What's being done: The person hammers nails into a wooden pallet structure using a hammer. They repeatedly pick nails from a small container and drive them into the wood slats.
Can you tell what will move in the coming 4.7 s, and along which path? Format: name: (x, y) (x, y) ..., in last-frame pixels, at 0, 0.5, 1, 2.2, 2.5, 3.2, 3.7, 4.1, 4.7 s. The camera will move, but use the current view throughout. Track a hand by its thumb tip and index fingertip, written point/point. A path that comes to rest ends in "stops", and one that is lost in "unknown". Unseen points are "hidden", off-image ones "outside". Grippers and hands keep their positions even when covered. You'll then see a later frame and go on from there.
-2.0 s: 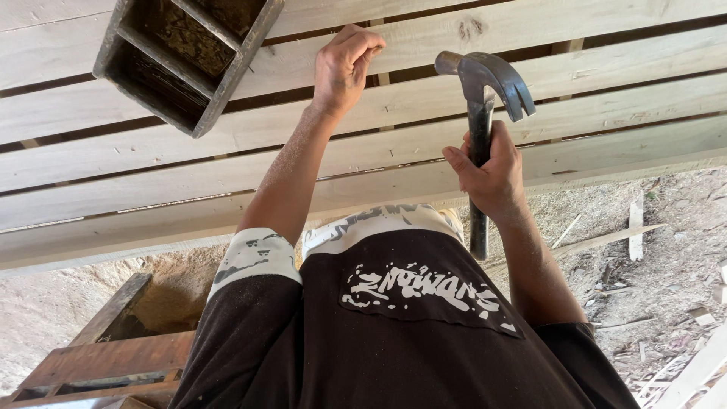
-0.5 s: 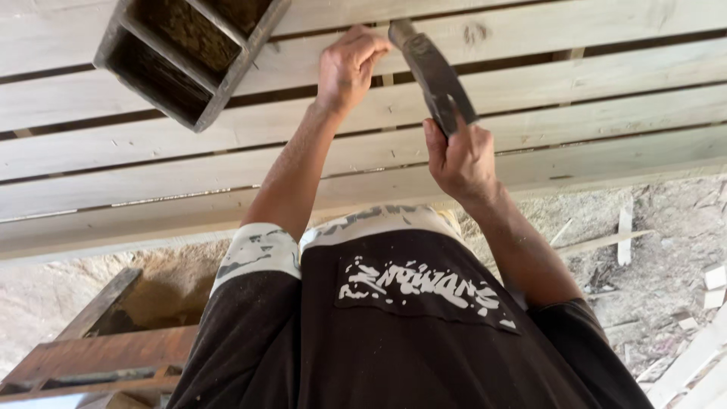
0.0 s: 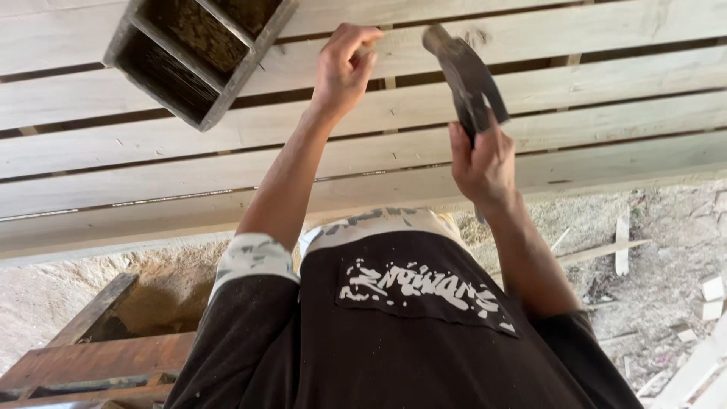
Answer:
claw hammer with black handle: (471, 105) (490, 118) (484, 112) (478, 101) (474, 88) (469, 70) (461, 54) (435, 37) (424, 48)
left hand: (365, 56)/(370, 40) (342, 30)/(346, 34) (371, 2)/(374, 5) outside outside outside outside outside outside
right hand: (458, 127)/(467, 111) (475, 137)/(473, 143) (469, 132)/(468, 138) (464, 120)/(466, 121) (461, 106)/(465, 101) (456, 91)/(460, 93) (449, 83)/(460, 54) (421, 60)/(436, 41) (413, 61)/(429, 54)

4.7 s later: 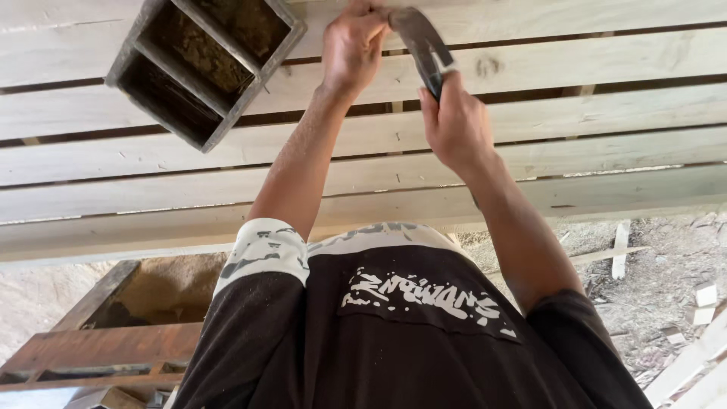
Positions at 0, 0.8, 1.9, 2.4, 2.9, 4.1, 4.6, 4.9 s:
claw hammer with black handle: (434, 74) (512, 159) (502, 187) (500, 183) (501, 182) (502, 183) stops
left hand: (391, 15)/(393, 15) (396, 19)/(393, 20) (167, 53)/(170, 61) (180, 18)/(174, 13) (173, 3)/(172, 6) unknown
right hand: (421, 87)/(439, 80) (498, 170)/(499, 180) (487, 193)/(487, 201) (487, 192)/(486, 200) (488, 190)/(486, 199) (489, 186)/(488, 190) (488, 187)/(489, 191) (490, 187)/(494, 184)

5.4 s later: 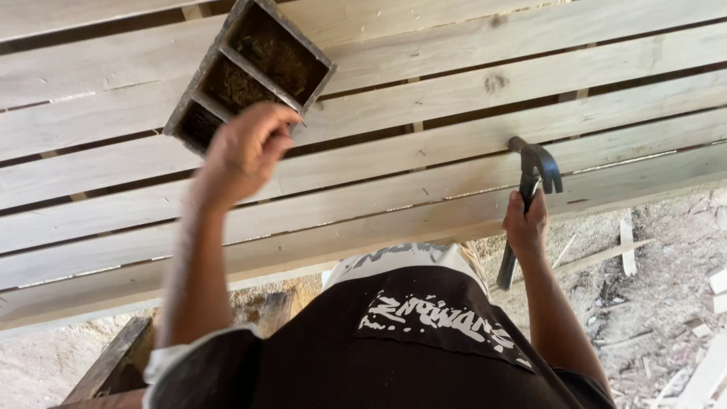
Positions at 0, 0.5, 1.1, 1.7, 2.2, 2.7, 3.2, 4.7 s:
claw hammer with black handle: (528, 189) (547, 181) (548, 179) (547, 178) (480, 40) (466, 36) (489, 47) (549, 148)
small metal nail: (301, 123) (404, 9) outside (413, 2) stops
left hand: (293, 135)/(296, 134) (404, 6)/(409, 5) outside outside (409, 0)/outside (404, 1)/(414, 2) (406, 1)/(409, 0) (244, 96)/(248, 104)
right hand: (515, 193)/(516, 199) (536, 188)/(530, 197) (541, 185)/(533, 195) (539, 181)/(534, 190) (474, 62)/(490, 46) (459, 56)/(477, 39) (477, 73)/(494, 55) (531, 151)/(549, 160)

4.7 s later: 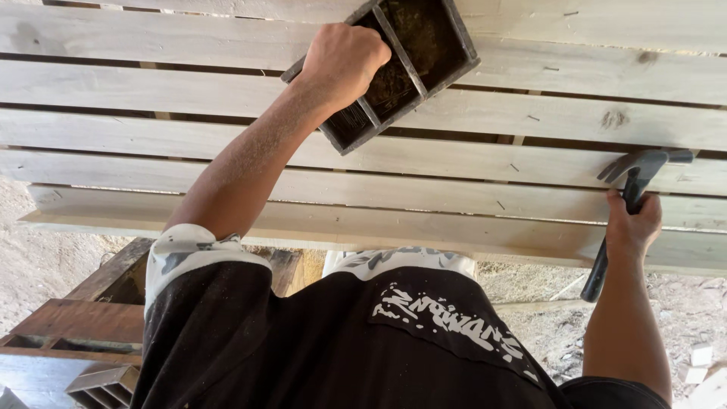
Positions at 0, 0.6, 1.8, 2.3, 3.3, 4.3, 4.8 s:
claw hammer with black handle: (632, 198) (630, 197) (629, 200) (633, 197) (632, 199) (721, 99) (722, 29)
left hand: (362, 61)/(363, 71) (368, 83)/(370, 89) outside outside outside outside outside
right hand: (611, 195)/(626, 209) (609, 194)/(624, 209) (611, 199)/(626, 214) (617, 197)/(631, 212) (614, 198)/(628, 212) (714, 100)/(691, 114) (711, 41)/(699, 58)

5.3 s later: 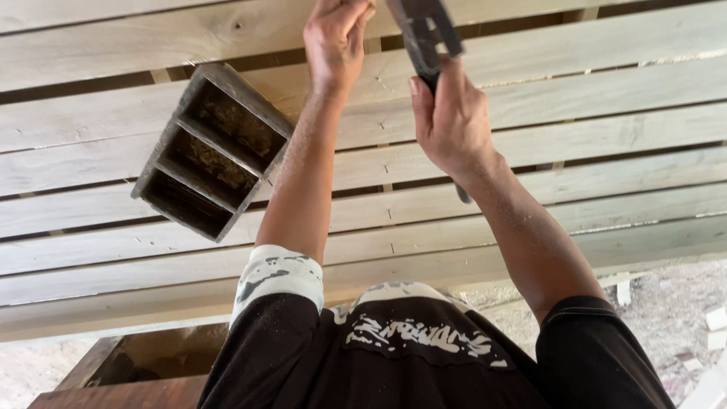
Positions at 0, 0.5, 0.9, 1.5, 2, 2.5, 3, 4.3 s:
claw hammer with black handle: (432, 70) (412, 56) (414, 54) (533, 182) (539, 169) (532, 172) stops
left hand: (371, 9)/outside (372, 10)/(370, 5) (370, 3)/outside (299, 164)/(305, 172) (187, 183)/(188, 178) (145, 177)/(147, 176) (214, 181)/(219, 176) (223, 151)/(232, 152)
right hand: (414, 75)/(433, 55) (402, 69)/(418, 63) (400, 72)/(417, 69) (520, 189)/(516, 200) (525, 174)/(522, 184) (523, 177)/(518, 184) stops

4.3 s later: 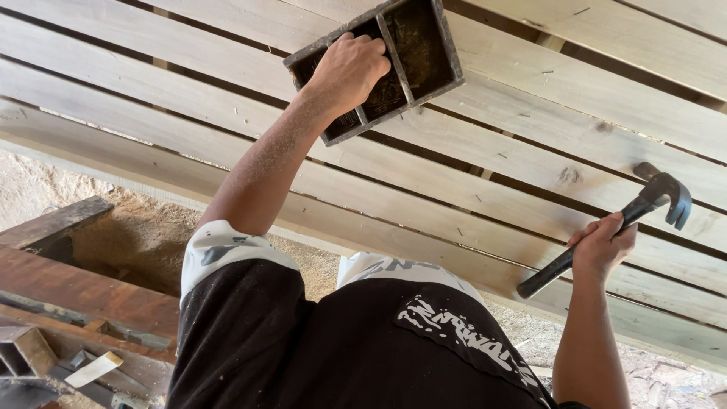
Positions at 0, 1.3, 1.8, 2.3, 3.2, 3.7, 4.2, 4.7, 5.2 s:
left hand: (373, 69)/(378, 75) (381, 76)/(376, 80) (376, 71)/(372, 73) (349, 59)/(351, 57) (363, 76)/(358, 88) (369, 30)/(363, 38) (357, 55)/(364, 57) (361, 90)/(350, 90) (353, 93)/(358, 106)

